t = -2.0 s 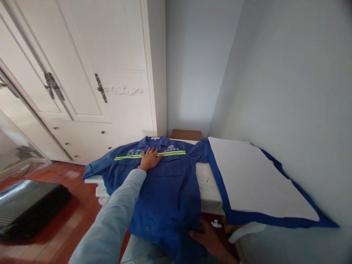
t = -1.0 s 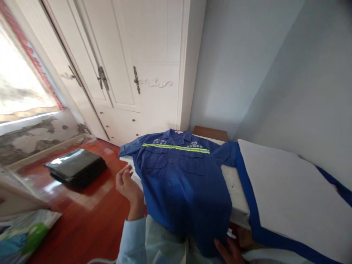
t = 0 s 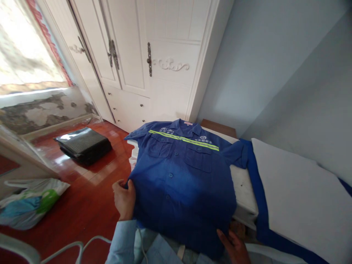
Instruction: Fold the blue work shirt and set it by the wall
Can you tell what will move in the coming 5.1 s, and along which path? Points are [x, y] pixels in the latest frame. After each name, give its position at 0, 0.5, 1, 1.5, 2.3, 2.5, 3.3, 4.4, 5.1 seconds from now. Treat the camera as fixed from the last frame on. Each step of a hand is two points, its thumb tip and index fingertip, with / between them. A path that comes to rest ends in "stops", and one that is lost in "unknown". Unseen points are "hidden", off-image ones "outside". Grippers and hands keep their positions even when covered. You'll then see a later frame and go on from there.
blue work shirt with reflective stripe: [177, 170] [180, 172] [178, 170] [177, 169] [178, 169] [176, 168] [178, 156] stops
left hand: [129, 180]/[123, 181] [161, 138]/[162, 134] [155, 132]/[153, 127] [159, 130]/[157, 125] [159, 130]/[158, 124] [160, 126]/[157, 125] [223, 153]/[222, 145] [223, 154]/[222, 145] [226, 157]/[223, 144]
right hand: [218, 230]/[216, 229] [195, 194]/[187, 181] [198, 175]/[192, 160] [187, 162]/[186, 154] [162, 176]/[155, 159] [185, 173]/[179, 155] [240, 152]/[243, 153] [235, 148]/[234, 147] [245, 147]/[247, 148]

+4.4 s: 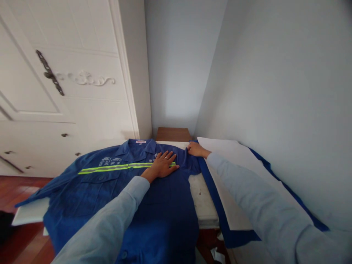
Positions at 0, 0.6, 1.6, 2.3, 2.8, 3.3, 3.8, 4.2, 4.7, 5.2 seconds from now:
blue work shirt with reflective stripe: [131, 194] [130, 194] [137, 193] [139, 194] [142, 195] [135, 202] [129, 208] [135, 205] [140, 201] [143, 197]
left hand: [179, 166]/[176, 155] [182, 168]/[177, 155] [160, 146]/[165, 141] [175, 157]/[176, 154] [137, 157]/[143, 152] unknown
right hand: [188, 153]/[187, 152] [193, 152]/[196, 152] [168, 172]/[168, 163] [174, 156]/[173, 150] [175, 162]/[175, 154] [127, 166]/[126, 159] [114, 174]/[108, 176] [114, 161]/[107, 160] [106, 165]/[108, 156] [110, 162]/[112, 154]

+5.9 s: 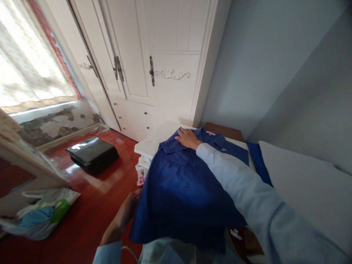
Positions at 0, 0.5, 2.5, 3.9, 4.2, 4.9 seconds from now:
blue work shirt with reflective stripe: [191, 178] [194, 176] [200, 190] [209, 152] [208, 159] [208, 152]
left hand: [144, 191]/[151, 192] [157, 204]/[153, 207] unknown
right hand: [176, 138]/[178, 132] [216, 248]/[205, 237] [325, 261]/[280, 234] [258, 141]/[259, 141] [249, 146]/[248, 137] [239, 136]/[239, 138]

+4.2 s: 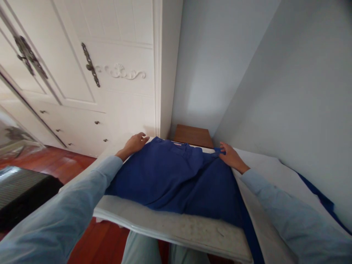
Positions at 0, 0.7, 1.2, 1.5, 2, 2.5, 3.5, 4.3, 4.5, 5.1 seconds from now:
blue work shirt with reflective stripe: [179, 178] [179, 169] [178, 172] [179, 172] [175, 169] [168, 173] [168, 167] [169, 169] [169, 169] [171, 172]
left hand: [149, 138]/[147, 137] [151, 133]/[151, 133] [150, 142]/[142, 141] [143, 147]/[141, 143] [138, 138]/[133, 139] [115, 185]/[111, 174] [154, 166]/[154, 155] [146, 157]/[139, 149] stops
right hand: [218, 154]/[216, 144] [207, 144]/[208, 146] [212, 148]/[214, 147] [216, 151]/[217, 153] [214, 150]/[213, 149] [213, 214]/[208, 192] [184, 190]/[179, 171] [196, 176]/[192, 163] [197, 174]/[194, 162] [196, 180]/[194, 166]

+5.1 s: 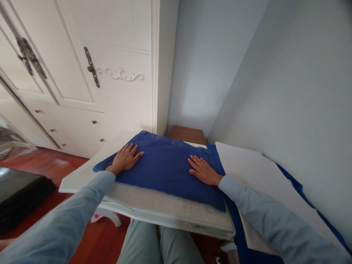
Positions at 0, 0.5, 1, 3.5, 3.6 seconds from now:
blue work shirt with reflective stripe: [166, 166] [165, 166] [163, 167] [156, 202] [161, 198]
left hand: [142, 154]/[137, 145] [136, 154]/[133, 146] [133, 151]/[132, 149] [127, 248]/[128, 233] unknown
right hand: [189, 171]/[187, 160] [190, 173]/[188, 162] [190, 175]/[188, 163] [158, 145]/[160, 144] [163, 139]/[162, 137]

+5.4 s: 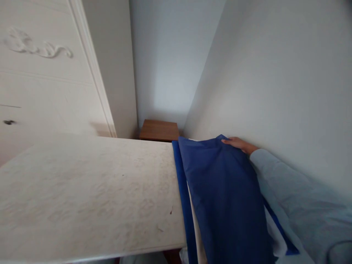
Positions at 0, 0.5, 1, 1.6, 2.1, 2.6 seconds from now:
blue work shirt with reflective stripe: [227, 197] [224, 210] [224, 201] [235, 217] [228, 217] [220, 213]
right hand: [221, 142]/[223, 145] [275, 199]/[261, 192] outside/[239, 261] [307, 254]/[312, 245] outside [190, 145]/[193, 135]

